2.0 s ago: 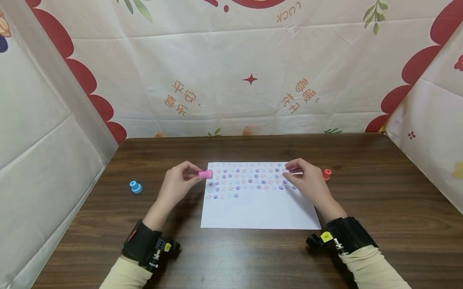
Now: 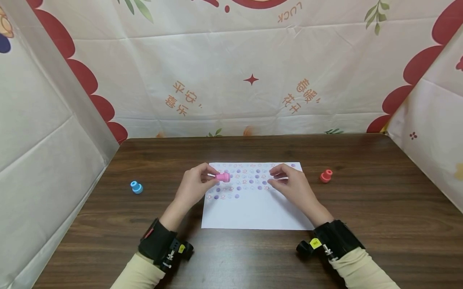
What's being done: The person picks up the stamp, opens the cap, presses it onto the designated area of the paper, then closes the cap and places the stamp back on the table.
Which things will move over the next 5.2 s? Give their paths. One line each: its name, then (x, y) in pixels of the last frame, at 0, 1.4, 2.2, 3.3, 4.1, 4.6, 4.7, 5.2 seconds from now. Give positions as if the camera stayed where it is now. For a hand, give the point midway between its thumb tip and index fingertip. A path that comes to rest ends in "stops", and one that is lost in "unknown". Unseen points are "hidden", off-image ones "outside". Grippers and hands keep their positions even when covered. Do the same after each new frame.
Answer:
pink stamp: (222, 177) (230, 178) (233, 180) (237, 183) stops
pink stamp cap: (229, 177) (235, 178) (238, 180) (243, 183) stops
left hand: (225, 178) (232, 180) (235, 181) (240, 184) stops
right hand: (277, 178) (267, 180) (262, 182) (253, 185) (249, 187) stops

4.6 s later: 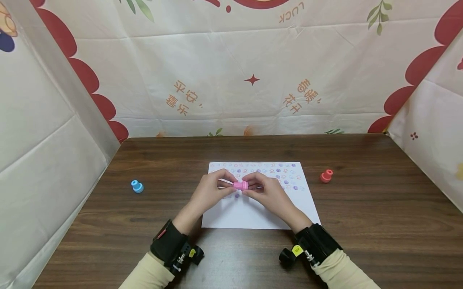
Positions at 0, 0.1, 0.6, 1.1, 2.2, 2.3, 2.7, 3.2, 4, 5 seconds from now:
pink stamp cap: (246, 185) (247, 186) (246, 186) (254, 184) (260, 183) stops
right hand: (250, 187) (250, 188) (250, 189) (259, 186) (264, 184) stops

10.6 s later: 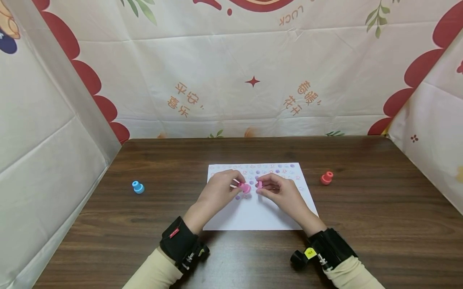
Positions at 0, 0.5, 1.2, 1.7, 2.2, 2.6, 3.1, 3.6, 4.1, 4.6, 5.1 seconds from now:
pink stamp: (245, 188) (246, 186) (247, 185) (248, 185) (248, 186) (248, 186) (248, 186) (249, 188) (250, 187) (253, 183) (257, 179)

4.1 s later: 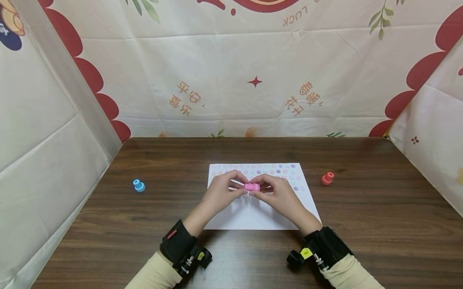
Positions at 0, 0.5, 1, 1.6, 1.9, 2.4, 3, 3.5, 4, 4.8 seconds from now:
pink stamp: (251, 187) (254, 184) (258, 179) (268, 172) (274, 168) (285, 163) (297, 161) (311, 156) (323, 156) (338, 160)
pink stamp cap: (258, 187) (261, 184) (265, 180) (275, 175) (280, 171) (290, 167) (303, 165) (315, 161) (322, 161) (334, 164)
left hand: (254, 187) (250, 183) (242, 178) (229, 169) (220, 165) (208, 164) (195, 164) (183, 164) (171, 168) (164, 174)
right hand: (257, 189) (261, 186) (264, 182) (273, 174) (280, 170) (290, 165) (303, 163) (316, 159) (331, 157) (345, 161)

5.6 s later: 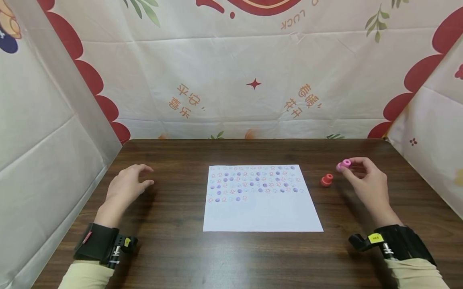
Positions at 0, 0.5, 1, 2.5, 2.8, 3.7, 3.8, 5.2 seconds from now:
pink stamp: (344, 165) (348, 167) (348, 171) (344, 180) stops
pink stamp cap: (340, 168) (343, 170) (343, 175) (341, 183) stops
blue stamp: (138, 188) (138, 188) (138, 188) (138, 188) (138, 188) (137, 187) (136, 185) (153, 173)
left hand: (160, 177) (151, 180) (149, 183) (146, 185) (146, 185) (144, 183) (144, 183) (158, 172)
right hand: (352, 165) (356, 167) (356, 171) (352, 180) (353, 180) (354, 174) (355, 172) (341, 158)

